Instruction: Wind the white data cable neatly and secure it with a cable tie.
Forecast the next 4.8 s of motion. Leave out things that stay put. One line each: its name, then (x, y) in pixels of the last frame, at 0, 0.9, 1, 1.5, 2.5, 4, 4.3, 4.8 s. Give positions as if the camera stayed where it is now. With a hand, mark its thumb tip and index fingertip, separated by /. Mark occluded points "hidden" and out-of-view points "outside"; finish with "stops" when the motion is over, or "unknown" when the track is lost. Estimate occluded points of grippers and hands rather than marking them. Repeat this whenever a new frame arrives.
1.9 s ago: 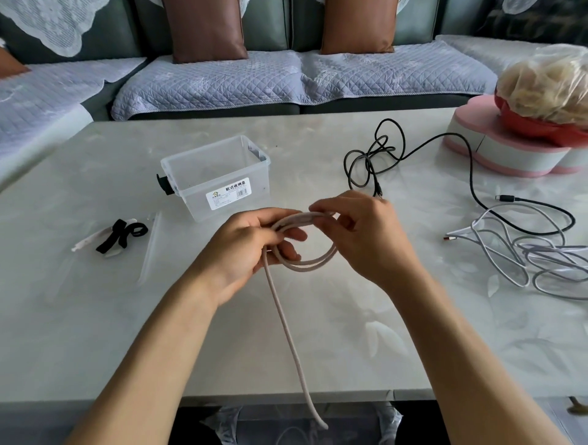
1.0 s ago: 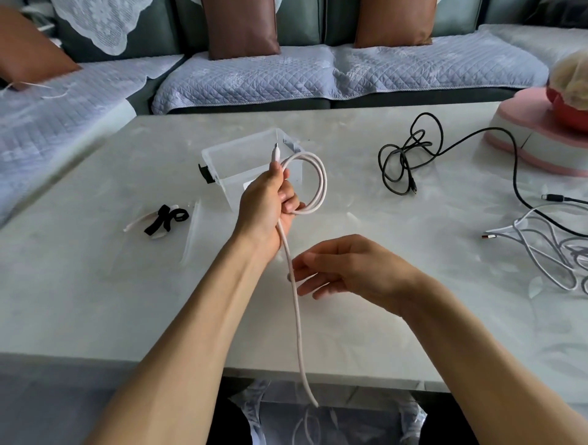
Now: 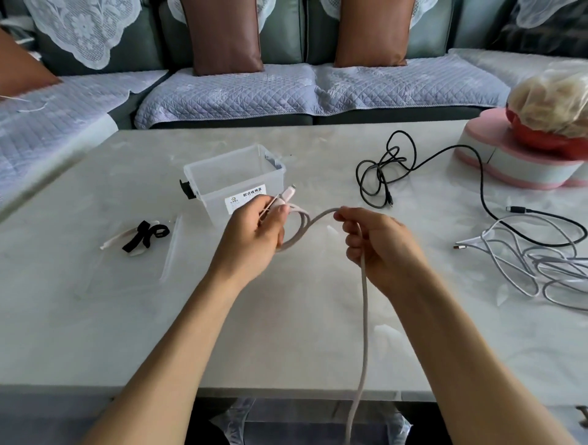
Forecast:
pinkish-white data cable: (290, 226) (311, 241) (310, 237) (301, 224) (277, 213) (287, 234) (266, 210) (225, 205)
left hand: (280, 204)/(285, 221) (318, 226)/(319, 225) (311, 222)/(314, 222) (286, 207)/(296, 203) (261, 199)/(265, 198) (286, 203)/(263, 226) (257, 179)/(240, 207) (212, 180)/(201, 205)
right hand: (338, 214)/(334, 220) (323, 222)/(324, 230) (323, 223)/(334, 226) (328, 224)/(322, 217) (287, 295)/(285, 297) (304, 238)/(297, 253) (271, 282)/(256, 299) (320, 245)/(318, 256)

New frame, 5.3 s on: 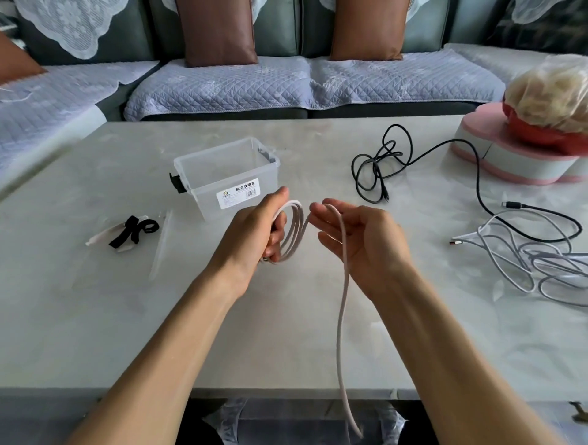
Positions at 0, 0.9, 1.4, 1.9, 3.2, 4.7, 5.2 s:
pinkish-white data cable: (290, 231) (296, 246) (298, 259) (251, 216) (297, 244) (295, 252) (275, 229)
left hand: (287, 189)/(279, 224) (292, 222)/(288, 233) (305, 236)/(283, 247) (238, 197)/(222, 213) (298, 202)/(297, 234) (305, 228)/(297, 234) (262, 194)/(248, 214)
right hand: (339, 220)/(319, 205) (309, 222)/(299, 231) (311, 227)/(308, 247) (299, 264)/(288, 281) (323, 211)/(310, 226) (314, 244)/(303, 231) (297, 241)/(298, 261)

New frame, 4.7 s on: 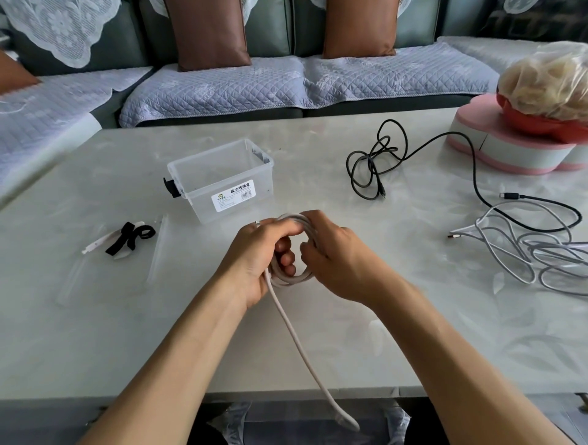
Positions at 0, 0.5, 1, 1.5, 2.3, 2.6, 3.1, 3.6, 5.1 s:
pinkish-white data cable: (292, 251) (271, 230) (229, 213) (274, 235) (288, 245) (264, 218) (284, 222) (287, 223) (295, 279)
left hand: (301, 227)/(293, 234) (256, 195)/(243, 215) (211, 181)/(208, 201) (268, 195)/(259, 217) (295, 204)/(301, 226) (240, 190)/(243, 209) (261, 192)/(263, 216) (264, 197)/(269, 200) (304, 297)/(296, 252)
right hand: (311, 243)/(299, 230) (293, 240)/(295, 260) (291, 274)/(288, 286) (344, 211)/(329, 216) (279, 242)/(288, 250) (292, 220)/(315, 242) (308, 220)/(297, 241) (310, 215)/(293, 210) (309, 263)/(301, 248)

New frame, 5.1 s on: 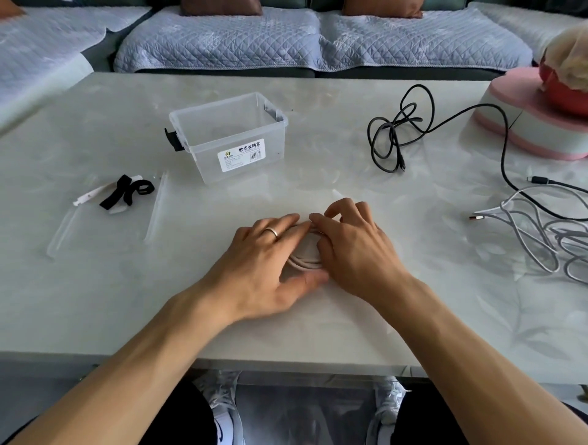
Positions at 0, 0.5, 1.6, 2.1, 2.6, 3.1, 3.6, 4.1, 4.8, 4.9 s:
pinkish-white data cable: (305, 250) (303, 253) (305, 247) (305, 241) (298, 233) (268, 259) (265, 258) (249, 244) (286, 255) (289, 260)
left hand: (316, 269)/(307, 222) (304, 265)/(306, 225) (299, 256)/(302, 234) (276, 244)/(284, 240) (294, 248)/(285, 260) (268, 276)/(268, 292) (259, 272)/(251, 260) (273, 262)/(263, 233) (274, 238)/(277, 238) (277, 242)/(278, 241)
right hand: (321, 234)/(312, 218) (313, 257)/(311, 217) (329, 250)/(317, 239) (310, 245)/(312, 239) (313, 242)/(290, 201) (287, 264)/(281, 233) (284, 250)/(282, 242) (270, 246)/(270, 227) (291, 275)/(284, 222) (291, 286)/(283, 231)

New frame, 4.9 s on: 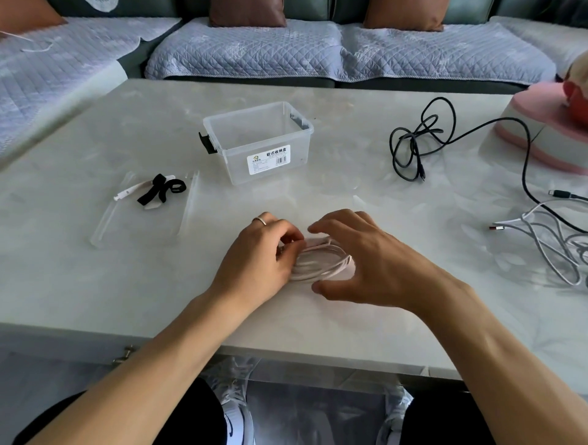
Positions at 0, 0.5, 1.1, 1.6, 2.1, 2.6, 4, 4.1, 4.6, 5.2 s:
pinkish-white data cable: (312, 260) (307, 262) (320, 260) (321, 262) (318, 260) (321, 261) (325, 260) (325, 258) (328, 257) (323, 251)
left hand: (302, 241)/(303, 241) (288, 230)/(290, 233) (308, 258)/(316, 255) (322, 292)/(299, 272) (315, 275)/(299, 268) (277, 227)/(284, 227) (314, 243)/(323, 231) (314, 239)/(325, 228) (317, 241)/(326, 234) (320, 272)/(324, 229)
right hand: (314, 284)/(308, 232) (318, 278)/(323, 268) (325, 277)/(337, 263) (335, 254)/(343, 259) (347, 249)/(335, 248) (345, 247)/(337, 246) (350, 241)/(348, 254) (349, 236)/(347, 235) (345, 275)/(339, 259) (340, 260)/(338, 245)

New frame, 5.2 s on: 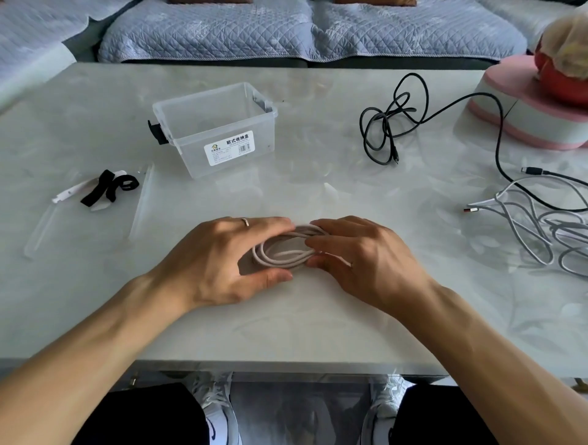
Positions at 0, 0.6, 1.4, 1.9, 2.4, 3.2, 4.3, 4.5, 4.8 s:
pinkish-white data cable: (290, 247) (284, 250) (289, 250) (283, 250) (285, 242) (276, 247) (261, 262) (245, 253) (220, 257)
left hand: (287, 271)/(291, 223) (283, 266)/(287, 255) (267, 254)/(278, 254) (274, 275)/(270, 264) (269, 258)/(269, 258) (274, 270)/(268, 250) (249, 258)/(247, 228) (229, 255)/(227, 254) (195, 254)/(201, 253)
right hand: (309, 255)/(307, 238) (300, 244)/(291, 211) (304, 258)/(296, 255) (289, 252)/(292, 252) (285, 245)/(286, 256) (276, 263)/(286, 227) (266, 254)/(261, 230) (261, 253)/(257, 236) (238, 257)/(240, 244)

